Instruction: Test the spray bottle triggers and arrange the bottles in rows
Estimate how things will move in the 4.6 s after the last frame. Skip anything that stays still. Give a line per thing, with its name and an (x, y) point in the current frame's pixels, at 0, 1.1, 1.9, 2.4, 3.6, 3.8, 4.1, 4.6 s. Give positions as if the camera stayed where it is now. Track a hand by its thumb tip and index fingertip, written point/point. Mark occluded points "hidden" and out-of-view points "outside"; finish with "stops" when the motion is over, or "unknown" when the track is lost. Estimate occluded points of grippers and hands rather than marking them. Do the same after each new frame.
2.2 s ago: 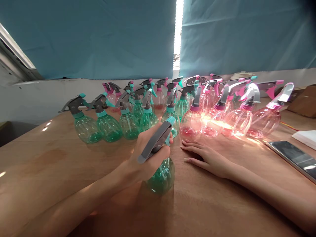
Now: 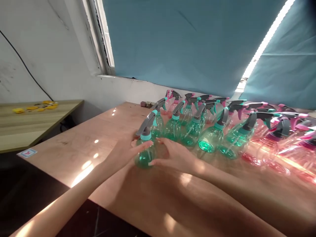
green spray bottle with grey head: (145, 147) (139, 119) (140, 114) stops
green spray bottle with grey head: (157, 121) (156, 122) (162, 145) (225, 185) (266, 174) (268, 175) (268, 174) (263, 174)
left hand: (151, 141)/(148, 135) (141, 113)/(139, 115) (145, 141)/(140, 131) (262, 172)/(238, 149) (274, 164)/(279, 161) (277, 164)/(280, 162) (278, 163)/(285, 154) (276, 161)/(278, 151)
right hand: (151, 162)/(157, 139) (148, 124)/(157, 116) (159, 156)/(163, 136) (230, 201)/(225, 181) (256, 189)/(240, 170) stops

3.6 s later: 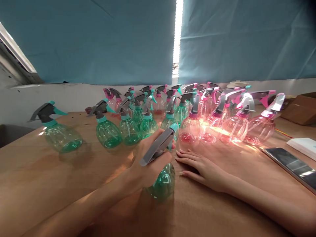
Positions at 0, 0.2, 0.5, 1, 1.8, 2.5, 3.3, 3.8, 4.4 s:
green spray bottle with grey head: (161, 169) (161, 169) (161, 167) (162, 167) (162, 167) (161, 166) (161, 162) stops
left hand: (168, 155)/(172, 150) (168, 154)/(170, 152) (169, 153)/(176, 142) (169, 151)/(176, 138) (170, 151)/(177, 138) (168, 153)/(173, 147) (170, 145)/(173, 137) (172, 148)/(175, 134) (172, 151)/(176, 132)

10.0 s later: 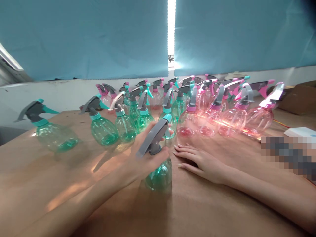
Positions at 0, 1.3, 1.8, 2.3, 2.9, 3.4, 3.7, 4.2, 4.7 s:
green spray bottle with grey head: (157, 159) (159, 158) (159, 158) (159, 158) (157, 160) (160, 157) (148, 164) (76, 169) (61, 156)
left hand: (168, 147)/(170, 134) (169, 146)/(172, 129) (170, 147)/(172, 130) (168, 147)/(172, 133) (167, 147)/(169, 142) (168, 148)/(171, 127) (154, 153)/(159, 133) (63, 154)/(69, 152) (55, 143)/(58, 139)
right hand: (181, 167)/(173, 154) (181, 167)/(173, 154) (182, 167)/(172, 155) (181, 168)/(172, 154) (181, 167)/(172, 155) (180, 170)/(172, 155) (162, 193)/(156, 156) (64, 201)/(81, 160) (93, 142)/(99, 132)

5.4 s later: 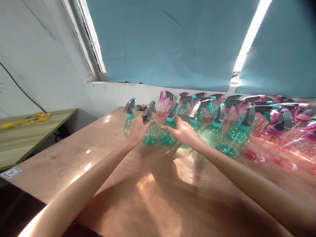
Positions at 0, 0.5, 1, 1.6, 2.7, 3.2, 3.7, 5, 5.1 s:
green spray bottle with grey head: (168, 127) (169, 127) (173, 142) (211, 185) (256, 179) hidden hidden (249, 175) (248, 175)
left hand: (155, 119)/(151, 119) (156, 124)/(148, 114) (164, 145)/(159, 135) (246, 167)/(235, 149) (283, 166)/(285, 148) unknown
right hand: (163, 126)/(171, 115) (165, 126)/(169, 122) (170, 141)/(176, 137) (223, 215)/(212, 176) (258, 188)/(239, 164) stops

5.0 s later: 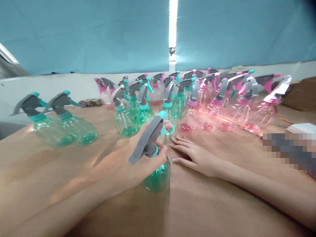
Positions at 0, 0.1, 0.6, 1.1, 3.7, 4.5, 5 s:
green spray bottle with grey head: (155, 159) (155, 159) (155, 159) hidden (159, 157) (161, 156) (161, 156)

